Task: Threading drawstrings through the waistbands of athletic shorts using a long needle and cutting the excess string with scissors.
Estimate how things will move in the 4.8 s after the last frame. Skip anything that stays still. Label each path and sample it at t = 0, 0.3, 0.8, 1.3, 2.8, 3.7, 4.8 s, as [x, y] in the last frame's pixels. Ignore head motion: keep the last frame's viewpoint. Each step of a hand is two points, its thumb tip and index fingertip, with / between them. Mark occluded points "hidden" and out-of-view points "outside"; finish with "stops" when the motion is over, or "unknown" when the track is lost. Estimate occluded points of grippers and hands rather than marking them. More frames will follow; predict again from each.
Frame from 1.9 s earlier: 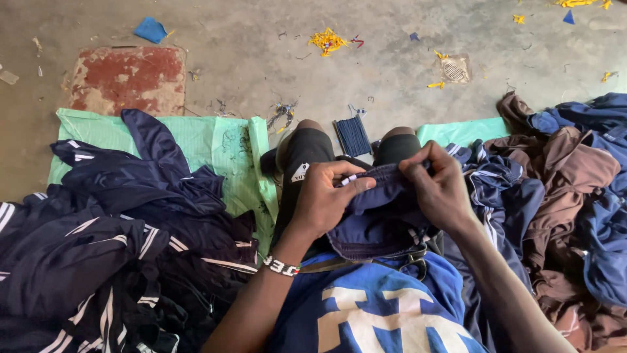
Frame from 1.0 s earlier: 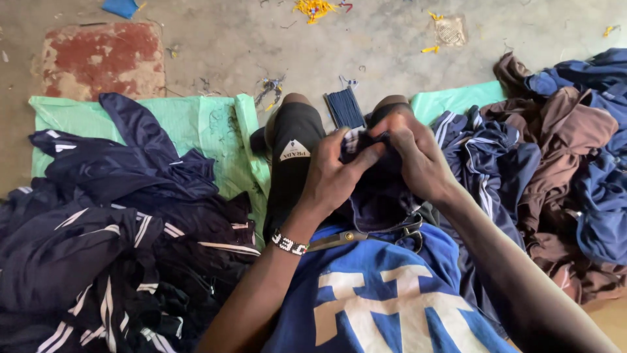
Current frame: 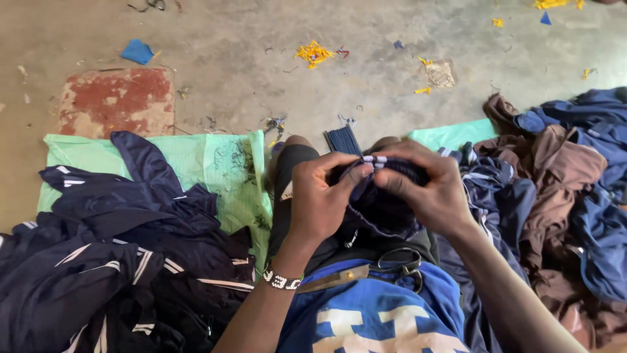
navy athletic shorts with white stripes: [382, 201] [386, 198] [377, 201] [384, 204] [389, 205] [391, 198] [398, 179]
left hand: [370, 170]/[371, 170] [348, 184]/[366, 170] [340, 191]/[359, 178] [387, 186]/[384, 185] [369, 179]/[379, 170] [366, 196]/[379, 186] [373, 164]/[391, 172]
right hand: [376, 172]/[379, 158] [418, 166]/[423, 168] [388, 175]/[397, 168] [401, 151]/[378, 163] [379, 181]/[384, 160] [407, 172]/[416, 176] [452, 164]/[455, 157]

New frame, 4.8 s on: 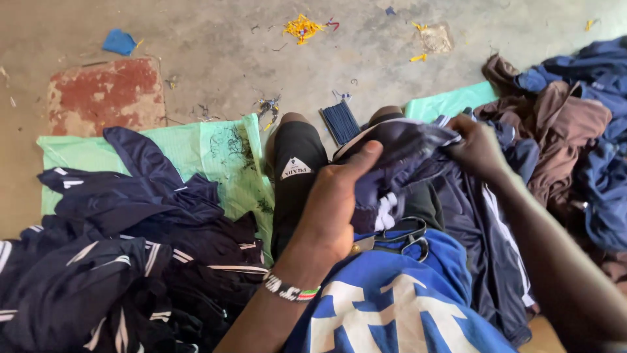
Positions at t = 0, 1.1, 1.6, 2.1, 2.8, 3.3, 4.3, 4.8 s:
navy athletic shorts with white stripes: [394, 165] [373, 182] [386, 191] [386, 180] [406, 172] [373, 175] [364, 187] [378, 184]
left hand: [367, 150]/[386, 158] [329, 173]/[347, 156] [345, 179]/[352, 156] [377, 172]/[379, 169] [377, 167]/[363, 192] [312, 162]/[336, 166] [317, 184]/[331, 167] [356, 175]/[361, 155]
right hand: [448, 148]/[451, 140] [394, 152]/[398, 150] [370, 166]/[376, 154] [398, 154]/[409, 158] [494, 140]/[492, 144] [469, 144]/[472, 135] [384, 160]/[395, 156] [374, 174]/[379, 157]

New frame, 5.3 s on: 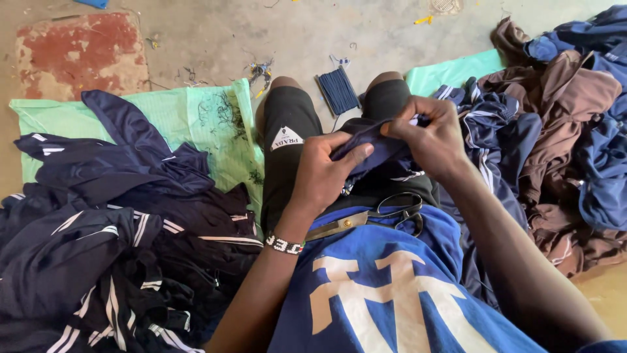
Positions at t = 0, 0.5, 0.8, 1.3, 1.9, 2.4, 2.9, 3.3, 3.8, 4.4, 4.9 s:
navy athletic shorts with white stripes: [377, 151] [373, 148] [369, 151] [373, 152] [378, 144] [454, 136] [391, 149] [379, 138] [375, 142] [362, 112] [357, 159]
left hand: [369, 149]/[368, 144] [359, 148]/[360, 149] [365, 145]/[362, 148] [354, 133]/[343, 169] [345, 139]/[369, 157] [441, 138]/[435, 173] [376, 143]/[380, 130] [361, 144]/[363, 135] [345, 161]/[363, 136] [363, 113]/[350, 89] [353, 111]/[365, 143]
right hand: [383, 125]/[392, 124] [380, 131]/[392, 129] [370, 123]/[380, 136] [405, 126]/[409, 141] [449, 120]/[459, 120] [461, 205]/[466, 88] [385, 144]/[386, 119] [394, 121]/[402, 114] [388, 128]/[398, 128] [381, 105]/[377, 116] [377, 116]/[362, 98]

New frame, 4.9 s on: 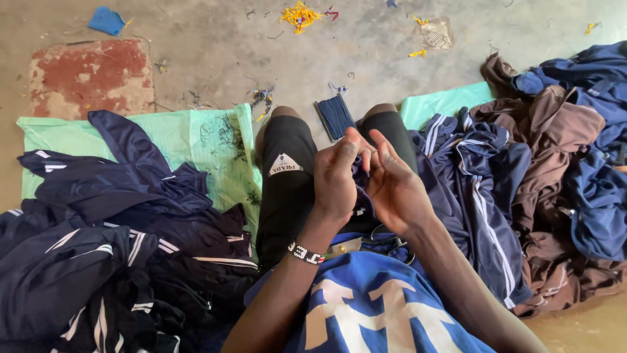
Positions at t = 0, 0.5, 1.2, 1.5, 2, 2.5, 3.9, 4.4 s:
navy athletic shorts with white stripes: [362, 186] [390, 176] [274, 195] [341, 158] [359, 193] [397, 175] [376, 139] [376, 151]
long metal needle: hidden hidden hidden hidden [393, 134] [507, 112] hidden [383, 226]
blue drawstring cord: [336, 152] [336, 152] [336, 152] [334, 153] [331, 155] [328, 157] hidden [329, 173]
left hand: [359, 141]/[370, 171] [376, 171]/[377, 178] [213, 169]/[219, 162] [372, 181]/[366, 166] [320, 154]/[328, 131] [304, 160]/[307, 163] [321, 68]/[338, 91] [344, 145]/[342, 162]
right hand: [382, 145]/[367, 127] [444, 111]/[428, 122] [470, 157]/[469, 168] [401, 149]/[396, 154] [388, 189]/[403, 173] [464, 159]/[471, 135] [465, 95]/[469, 105] [396, 255]/[395, 236]

